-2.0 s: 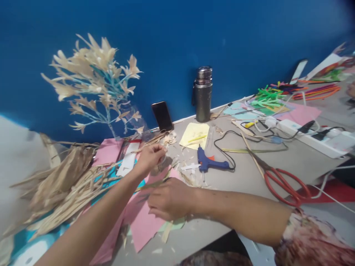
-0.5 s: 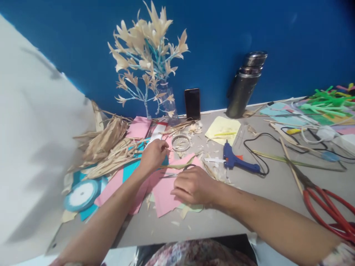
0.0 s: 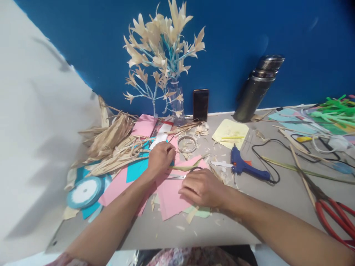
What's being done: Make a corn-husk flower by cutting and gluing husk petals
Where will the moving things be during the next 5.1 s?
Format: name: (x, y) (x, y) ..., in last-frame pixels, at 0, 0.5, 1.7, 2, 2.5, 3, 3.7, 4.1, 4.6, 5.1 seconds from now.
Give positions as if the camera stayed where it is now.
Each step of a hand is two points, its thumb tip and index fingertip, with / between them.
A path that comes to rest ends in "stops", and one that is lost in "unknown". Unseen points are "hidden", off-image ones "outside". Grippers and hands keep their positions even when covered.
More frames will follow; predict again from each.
thin corn-husk sliver: hidden (190, 154) (196, 159) (196, 161) (197, 164) (199, 160) (192, 152) (194, 158) (196, 160) (191, 160)
left hand: (173, 150)/(175, 155) (187, 158)/(185, 161) (196, 164)/(191, 170) (193, 160)/(189, 167) (199, 167)/(195, 172) (193, 162)/(191, 168) (184, 151)/(185, 153) (198, 164)/(197, 173) (197, 164)/(195, 166) (192, 159)/(190, 163)
right hand: (180, 189)/(188, 193) (195, 152)/(195, 155) (203, 154)/(199, 156) (198, 153)/(195, 151) (195, 157)/(201, 160) (202, 147)/(211, 157) (199, 148)/(209, 158) (196, 158)/(192, 161) (197, 154)/(203, 158) (193, 159)/(198, 159)

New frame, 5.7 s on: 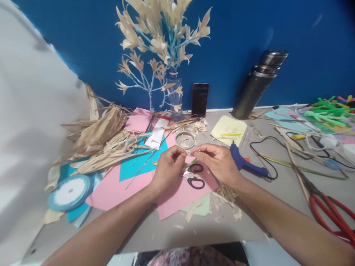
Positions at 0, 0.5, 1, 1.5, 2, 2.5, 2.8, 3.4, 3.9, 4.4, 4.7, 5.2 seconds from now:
thin corn-husk sliver: (189, 154) (188, 155) (190, 155) (191, 160) (195, 158) (195, 160) (194, 160) (193, 163) (193, 159) (192, 157) (190, 155) (190, 159)
left hand: (186, 154)/(185, 159) (183, 153)/(184, 157) (188, 154)/(192, 155) (189, 159)/(190, 163) (192, 164)/(198, 164) (195, 163)/(194, 165) (196, 162)/(194, 164) (194, 165)/(189, 169) (196, 160)/(191, 164) (195, 158)/(189, 162) (193, 156)/(187, 159) (194, 161)/(191, 162)
right hand: (195, 153)/(192, 154) (192, 157)/(196, 157) (192, 160)/(193, 161) (192, 162)/(194, 161) (195, 159)/(198, 156) (196, 161)/(199, 158) (196, 160)/(198, 159) (195, 163)/(196, 160) (196, 160)/(195, 157) (193, 158)/(193, 158) (194, 155)/(192, 156) (190, 162)/(186, 158)

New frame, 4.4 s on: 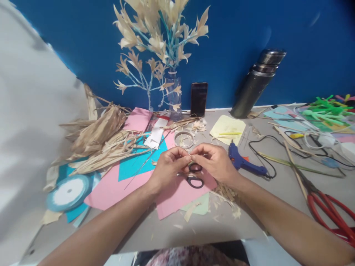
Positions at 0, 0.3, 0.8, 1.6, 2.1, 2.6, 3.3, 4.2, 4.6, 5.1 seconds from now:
left hand: (194, 157)/(188, 161) (191, 155)/(186, 159) (193, 160)/(190, 161) (192, 159)/(185, 163) (192, 159)/(185, 162) (187, 151)/(191, 159) (195, 161)/(193, 162) (191, 163)/(188, 166) (191, 161)/(188, 164) (191, 156)/(192, 159)
right hand: (192, 158)/(192, 157) (193, 154)/(191, 155) (189, 161)/(185, 157) (189, 158)/(190, 157) (192, 154)/(191, 155) (194, 149)/(191, 156) (193, 151)/(195, 159) (191, 152)/(193, 162) (202, 140)/(195, 147) (197, 153)/(192, 155)

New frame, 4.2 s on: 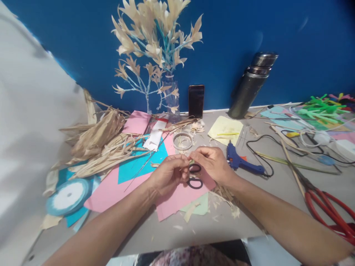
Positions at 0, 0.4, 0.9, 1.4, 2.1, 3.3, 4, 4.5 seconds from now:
thin corn-husk sliver: (190, 159) (192, 158) (189, 154) (189, 156) (186, 156) (192, 151) (187, 154) (186, 158)
left hand: (190, 164)/(186, 167) (189, 162)/(186, 165) (190, 157)/(190, 160) (191, 158)/(185, 158) (189, 153)/(186, 163) (194, 156)/(192, 149) (189, 152)/(188, 153) (190, 153)/(181, 161)
right hand: (189, 153)/(192, 163) (200, 141)/(193, 148) (195, 154)/(191, 156) (192, 158)/(188, 156) (193, 159)/(183, 156) (191, 150)/(193, 157) (188, 157)/(189, 162) (184, 162)/(186, 163)

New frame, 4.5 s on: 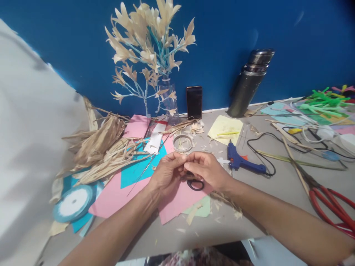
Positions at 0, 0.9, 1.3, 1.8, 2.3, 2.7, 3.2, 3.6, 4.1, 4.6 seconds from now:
left hand: (189, 156)/(181, 164) (191, 160)/(184, 166) (188, 157)/(185, 165) (191, 159)/(193, 154) (192, 162)/(183, 166) (191, 161)/(186, 163) stops
right hand: (184, 165)/(186, 166) (186, 167)/(188, 172) (188, 163)/(191, 165) (188, 160)/(191, 165) (186, 168)/(186, 167) (187, 165)/(189, 166) (193, 161)/(192, 163) (192, 161)/(191, 159) (188, 162)/(190, 161) (193, 150)/(195, 154)

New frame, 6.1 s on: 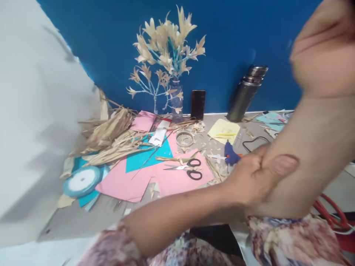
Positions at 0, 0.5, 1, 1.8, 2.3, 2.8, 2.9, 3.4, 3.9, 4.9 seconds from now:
thin corn-husk sliver: hidden hidden hidden hidden hidden hidden hidden (204, 140) (195, 147) (194, 149)
long greenish-tan husk strip: (177, 160) (177, 160) (177, 160) (187, 148) (185, 137) (169, 149) stops
small pale husk petal: hidden hidden hidden hidden hidden hidden hidden (198, 148) (195, 155) (195, 157)

